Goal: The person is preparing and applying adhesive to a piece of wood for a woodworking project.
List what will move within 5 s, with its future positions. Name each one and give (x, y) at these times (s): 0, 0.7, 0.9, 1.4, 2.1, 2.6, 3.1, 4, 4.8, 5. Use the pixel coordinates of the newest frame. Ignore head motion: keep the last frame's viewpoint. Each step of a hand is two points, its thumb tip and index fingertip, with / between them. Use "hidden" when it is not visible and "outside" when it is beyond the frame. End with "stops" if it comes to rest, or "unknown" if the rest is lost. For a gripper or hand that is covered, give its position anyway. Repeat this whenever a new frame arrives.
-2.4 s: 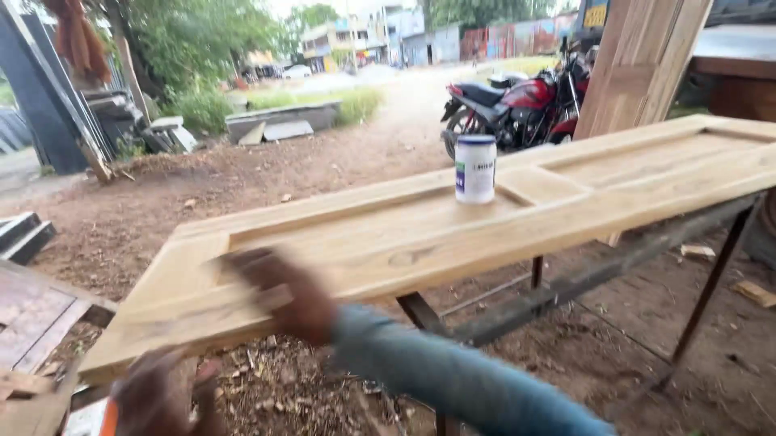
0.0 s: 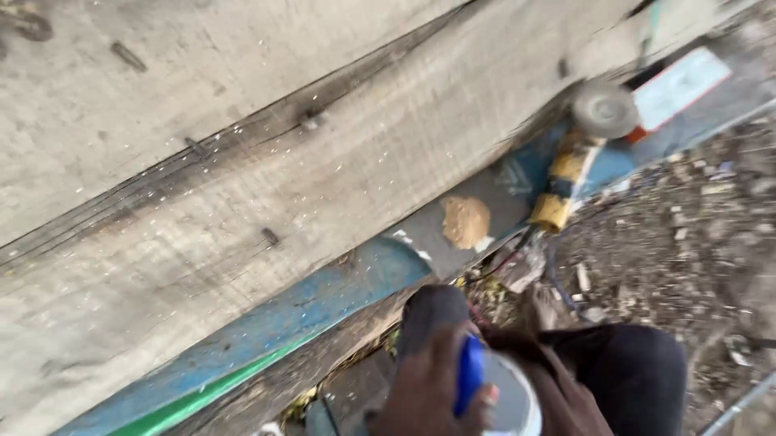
white Anchor adhesive jar: (507, 397) (466, 334) (476, 324) (441, 366) (371, 251) (384, 238) (382, 239) (389, 236) stops
blue jar lid: (469, 374) (282, 328) (284, 320) (269, 374) stops
brown flat scraper card: hidden (504, 289) (513, 283) (468, 322) (593, 222) (595, 215) (568, 223) (561, 225) (568, 234) (568, 234)
left hand: (489, 385)/(472, 334) (321, 315)/(261, 316) (306, 319)/(249, 324) (389, 312)/(420, 309) (386, 258)/(366, 211) (430, 247)/(407, 194) (438, 245)/(416, 191) (446, 240)/(422, 190) (459, 251)/(443, 197) (456, 250)/(437, 197)
right hand: (498, 402)/(500, 340) (458, 374)/(494, 297) (462, 363)/(501, 293) (437, 420)/(429, 333) (600, 231)/(584, 224) (590, 229)/(587, 220) (570, 231)/(598, 209) (567, 235)/(574, 228) stops

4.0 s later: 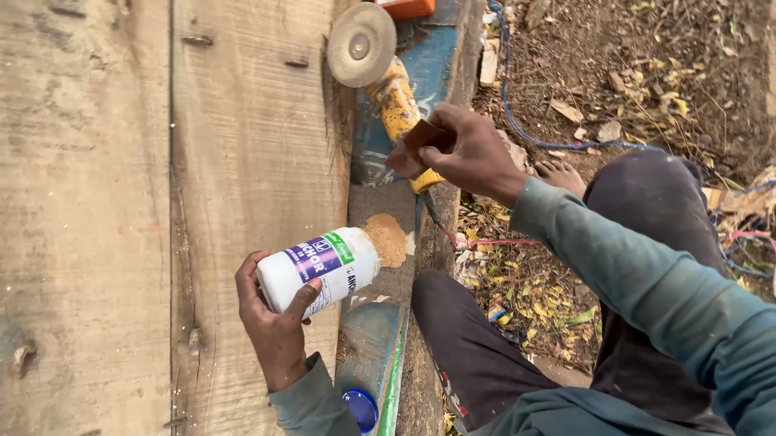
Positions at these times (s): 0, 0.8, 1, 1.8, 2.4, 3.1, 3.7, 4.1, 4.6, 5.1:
white Anchor adhesive jar: (318, 270) (336, 263) (337, 263) (336, 266) (340, 262) (349, 262) (350, 261) (351, 258) (355, 263) (352, 255)
brown flat scraper card: (415, 148) (430, 146) (430, 147) (421, 154) (425, 150) (432, 151) (431, 147) (428, 146) (425, 143) (422, 151)
left hand: (318, 279)/(268, 253) (341, 273)/(287, 242) (339, 272)/(286, 243) (341, 276)/(287, 247) (345, 275)/(288, 243) (353, 270)/(299, 241) (356, 268)/(300, 242) (355, 268)/(298, 241) (356, 274)/(302, 245) (354, 266)/(301, 238)
right hand: (426, 151)/(428, 138) (431, 154)/(436, 134) (429, 154)/(434, 134) (424, 159)/(424, 140) (426, 158)/(433, 140) (440, 156)/(439, 141) (439, 147)/(442, 137) (441, 147)/(442, 134) (436, 146)/(438, 133) (431, 151)/(433, 141)

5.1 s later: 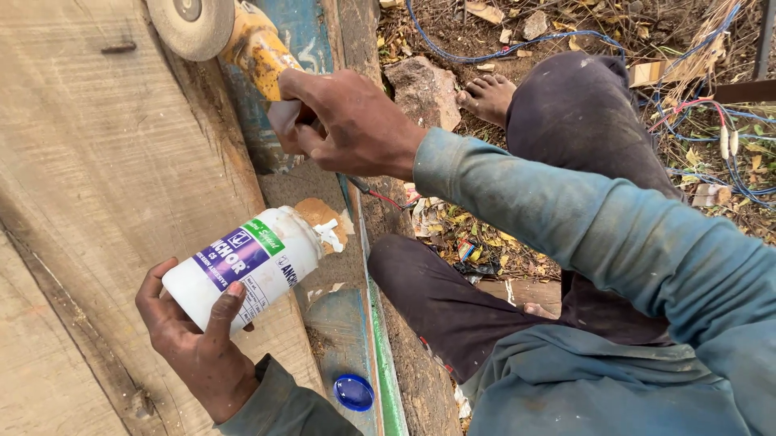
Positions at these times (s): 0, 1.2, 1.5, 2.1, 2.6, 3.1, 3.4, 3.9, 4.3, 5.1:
white Anchor adhesive jar: (242, 269) (229, 251) (235, 254) (241, 255) (240, 254) (248, 264) (257, 265) (259, 269) (256, 261) (253, 239)
brown flat scraper card: (289, 125) (290, 110) (291, 110) (295, 105) (294, 105) (297, 94) (294, 87) (289, 93) (281, 87) (259, 87)
left hand: (241, 284)/(171, 263) (227, 267)/(158, 252) (232, 267)/(167, 252) (234, 268)/(170, 254) (234, 273)/(164, 255) (242, 276)/(174, 263) (248, 277)/(185, 262) (252, 283)/(191, 269) (250, 273)/(190, 264) (242, 251)/(185, 235)
right hand: (304, 122)/(298, 109) (293, 113)/(298, 94) (297, 112)/(299, 97) (301, 108)/(302, 91) (307, 104)/(308, 91) (317, 94)/(311, 76) (310, 89)/(305, 67) (309, 98)/(303, 80) (299, 95)/(294, 73) (270, 92)/(267, 68)

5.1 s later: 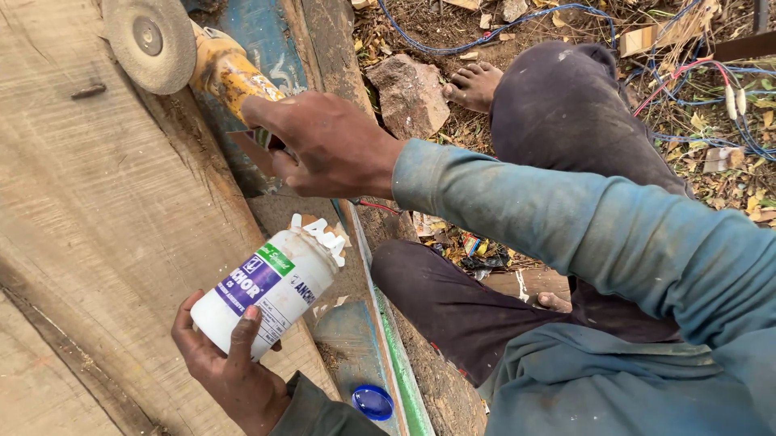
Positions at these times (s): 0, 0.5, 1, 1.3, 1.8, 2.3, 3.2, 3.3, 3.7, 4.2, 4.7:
white Anchor adhesive jar: (264, 293) (240, 287) (239, 282) (237, 289) (229, 289) (236, 295) (225, 306) (227, 309) (240, 305) (244, 273) (258, 272)
brown flat scraper card: (257, 149) (255, 158) (262, 159) (262, 153) (265, 154) (259, 149) (262, 129) (264, 132) (257, 130) (262, 123) (264, 121)
left hand: (254, 309)/(198, 296) (232, 310)/(169, 301) (227, 305)/(171, 301) (225, 309)/(169, 307) (217, 304)/(166, 308) (222, 307)/(173, 311) (201, 323)/(155, 318) (206, 324)/(158, 321) (227, 325)/(171, 307) (225, 295)/(178, 278) (237, 290)/(192, 274)
right hand: (269, 152)/(263, 131) (272, 167)/(261, 137) (275, 165)/(267, 137) (281, 156)/(267, 130) (287, 157)/(272, 134) (282, 148)/(268, 128) (272, 126)/(272, 112) (270, 127)/(275, 111) (268, 129)/(266, 109) (269, 126)/(272, 109) (277, 124)/(272, 99)

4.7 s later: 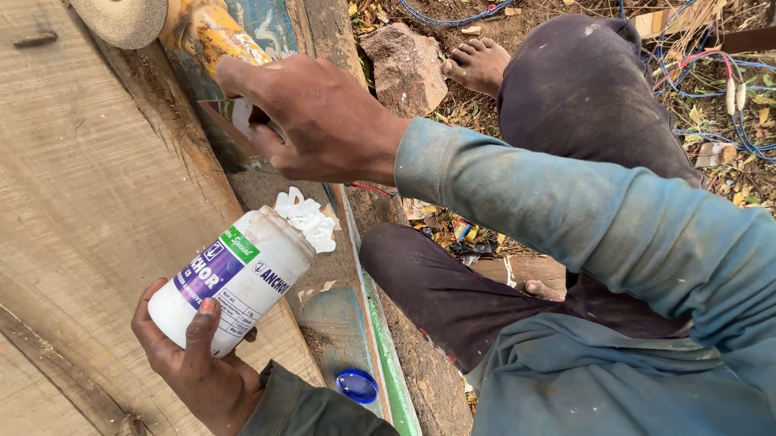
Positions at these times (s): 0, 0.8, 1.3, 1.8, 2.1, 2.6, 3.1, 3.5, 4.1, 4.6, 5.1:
white Anchor adhesive jar: (230, 281) (215, 311) (236, 305) (210, 318) (209, 365) outside outside (328, 424) (293, 332) (302, 344) (302, 344)
brown flat scraper card: (233, 121) (270, 159) (289, 224) (268, 238) (293, 220) (331, 242) (316, 201) (316, 210) (317, 207) (303, 187) (327, 183)
left hand: (207, 301)/(159, 283) (175, 357)/(152, 332) (188, 357)/(174, 320) (186, 369)/(153, 355) outside/(176, 407) outside/(357, 422) outside outside/(339, 418) (330, 337)/(274, 376) (357, 351)/(328, 374) (348, 277)/(369, 269)
right hand: (247, 125)/(240, 97) (275, 169)/(284, 142) (289, 231)/(274, 229) (282, 220)/(265, 224) (304, 214)/(287, 205) (348, 228)/(319, 217) (329, 196)/(318, 190) (329, 208)/(316, 198) (330, 205)/(321, 190) (315, 189)/(308, 172) (319, 181)/(323, 167)

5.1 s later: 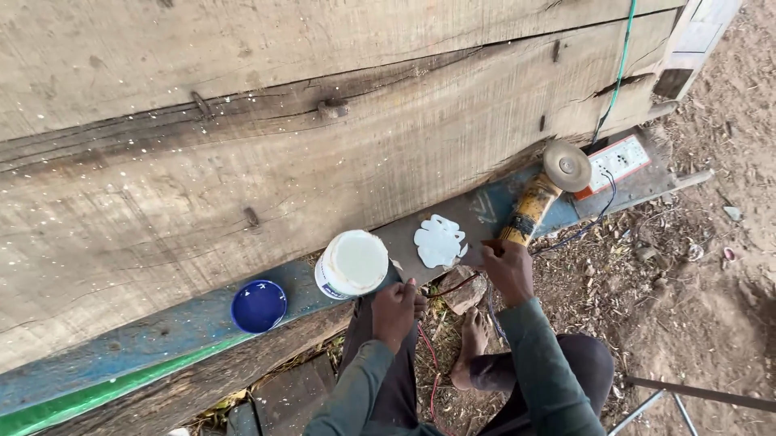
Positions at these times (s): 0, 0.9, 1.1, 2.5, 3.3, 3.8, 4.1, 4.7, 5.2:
brown flat scraper card: (480, 252) (472, 250) (451, 251) (446, 241) (456, 249) (460, 259) (468, 250) (427, 273) (427, 271)
grey mixing sheet: (430, 242) (444, 256) (442, 255) (444, 259) (440, 258) (439, 257) (436, 256) (429, 255) (426, 256)
left hand: (413, 280)/(418, 293) (439, 296)/(442, 306) (435, 291)/(443, 302) (433, 298)/(436, 302) (430, 293)/(439, 301) (430, 291)/(438, 294) (426, 289)/(433, 296) (418, 290)/(427, 302) (414, 295)/(426, 304)
right hand: (486, 248)/(486, 247) (484, 261)/(473, 250) (464, 267)/(449, 251) (469, 251)/(444, 236) (456, 246)/(462, 246) (470, 251)/(472, 267) (470, 248)/(466, 244) (455, 273)/(434, 278) (449, 276)/(431, 274)

